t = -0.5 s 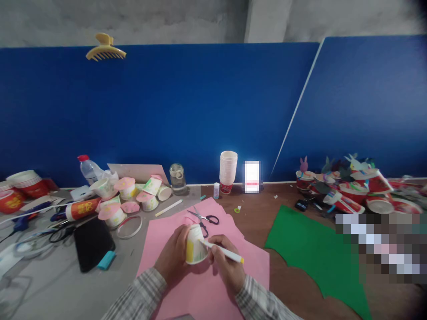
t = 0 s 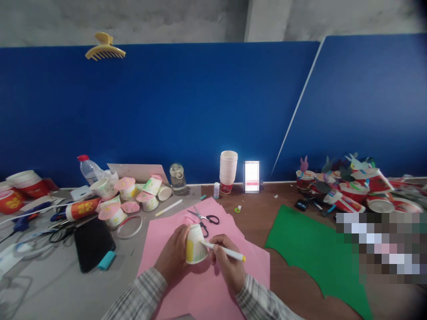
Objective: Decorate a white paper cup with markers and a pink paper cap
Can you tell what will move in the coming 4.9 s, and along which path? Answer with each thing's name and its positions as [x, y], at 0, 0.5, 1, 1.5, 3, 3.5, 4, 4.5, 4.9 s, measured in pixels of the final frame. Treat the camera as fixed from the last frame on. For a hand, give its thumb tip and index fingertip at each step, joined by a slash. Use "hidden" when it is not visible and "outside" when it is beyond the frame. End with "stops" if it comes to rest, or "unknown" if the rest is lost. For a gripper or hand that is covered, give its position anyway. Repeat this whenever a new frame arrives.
white marker with yellow end: [225, 252] [222, 255] [223, 253] [221, 255] [222, 262] stops
right hand: [214, 245]/[210, 246] [210, 249]/[208, 250] [211, 248]/[208, 245] [208, 252]/[206, 247] [210, 257]/[205, 255] stops

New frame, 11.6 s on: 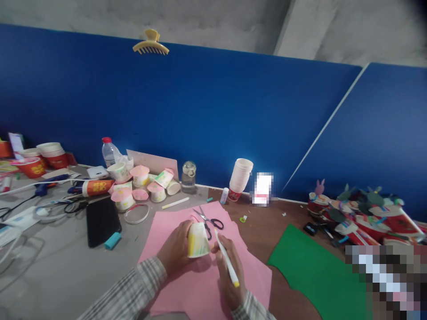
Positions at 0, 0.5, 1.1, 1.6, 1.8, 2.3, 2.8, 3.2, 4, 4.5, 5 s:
white marker with yellow end: [228, 261] [223, 253] [220, 257] [213, 265] [234, 255] [226, 259] stops
left hand: [205, 252]/[199, 224] [202, 257]/[193, 220] [202, 269]/[190, 216] [204, 255]/[196, 221] [203, 258]/[197, 223] [204, 262]/[198, 224] stops
right hand: [220, 254]/[217, 238] [215, 256]/[214, 238] [215, 257]/[212, 242] [206, 263]/[202, 246] [225, 251]/[222, 234] [222, 250]/[213, 244] [219, 250]/[213, 247] [225, 247]/[217, 250] [219, 247]/[214, 247] [220, 248]/[215, 249] [221, 250]/[216, 251]

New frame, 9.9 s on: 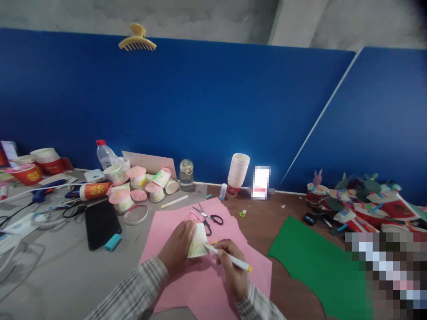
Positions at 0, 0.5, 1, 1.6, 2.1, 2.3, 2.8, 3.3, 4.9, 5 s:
white marker with yellow end: [229, 257] [227, 260] [227, 256] [230, 257] [225, 254] [223, 253] [219, 261] [227, 257] stops
left hand: [203, 260]/[196, 222] [203, 261]/[196, 222] [203, 261]/[196, 221] [203, 260]/[197, 221] [201, 251]/[192, 216] [202, 252]/[194, 218] [203, 266]/[193, 218] [206, 253]/[194, 217] [205, 249]/[202, 226] unknown

